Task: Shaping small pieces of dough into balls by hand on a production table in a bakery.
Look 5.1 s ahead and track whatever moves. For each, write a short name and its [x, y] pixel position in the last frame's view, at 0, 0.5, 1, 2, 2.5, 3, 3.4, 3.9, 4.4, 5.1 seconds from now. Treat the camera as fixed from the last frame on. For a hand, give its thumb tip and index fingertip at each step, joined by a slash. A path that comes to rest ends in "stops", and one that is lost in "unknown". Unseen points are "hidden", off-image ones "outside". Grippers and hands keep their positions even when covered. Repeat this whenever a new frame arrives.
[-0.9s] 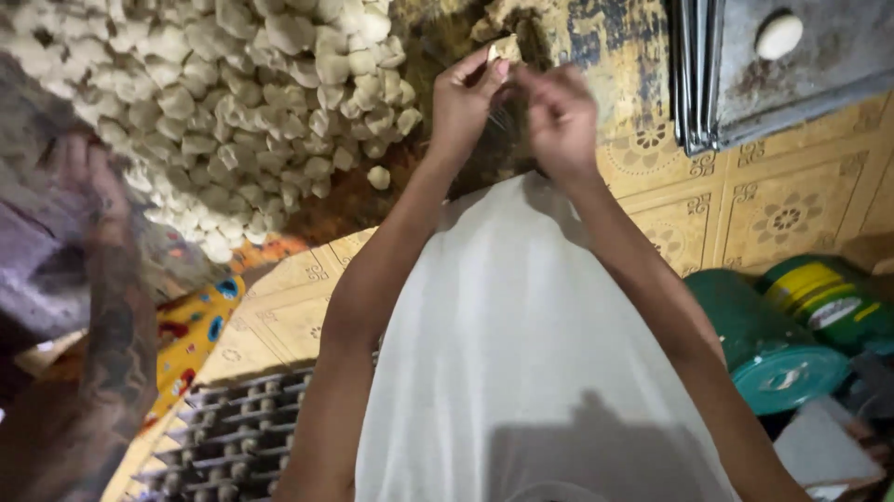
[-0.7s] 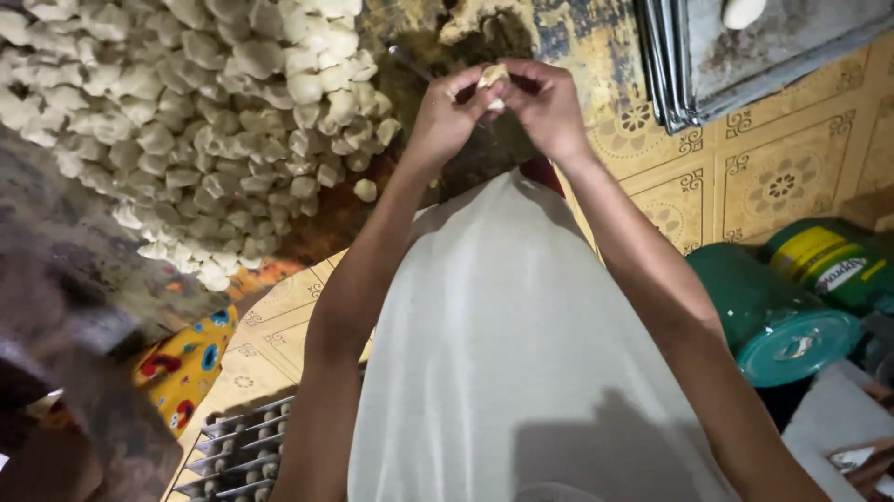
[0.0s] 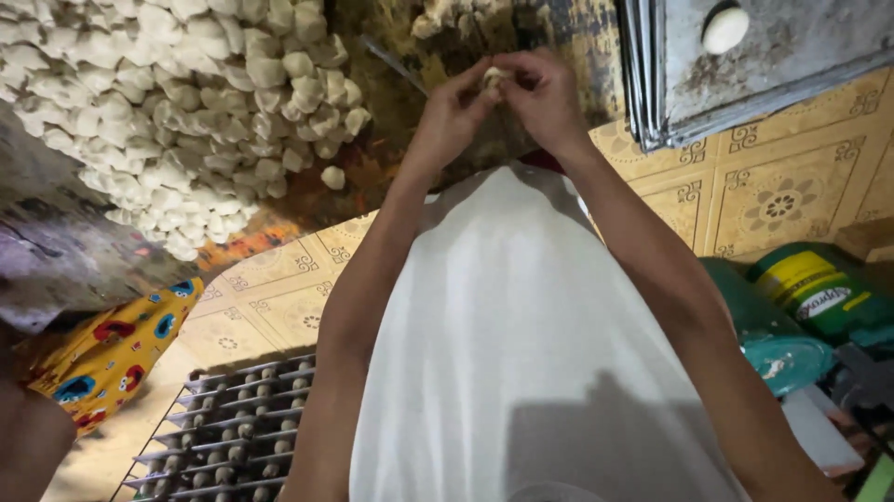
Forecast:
small pale dough piece: [493, 78] [497, 91] [485, 124] [631, 92] [725, 72] stops
small pale dough piece: hidden hidden hidden hidden hidden [353, 30] [414, 127] [438, 51] [453, 97] [500, 109]
left hand: [494, 92]/[493, 63] [492, 102]/[499, 85] [479, 122]/[476, 134] [499, 121]/[510, 101] [369, 2]/[373, 27] [366, 36]/[354, 33] [422, 139]/[422, 131] [436, 61]/[438, 43] [458, 99]/[462, 83] [497, 107]/[507, 113]
right hand: [493, 83]/[493, 63] [505, 101]/[493, 94] [484, 124]/[477, 121] [749, 98]/[736, 94] [655, 143]/[645, 130] [435, 59]/[425, 52] [432, 57]/[416, 45] [472, 89]/[454, 58] [466, 108]/[459, 83] [506, 112]/[498, 104]

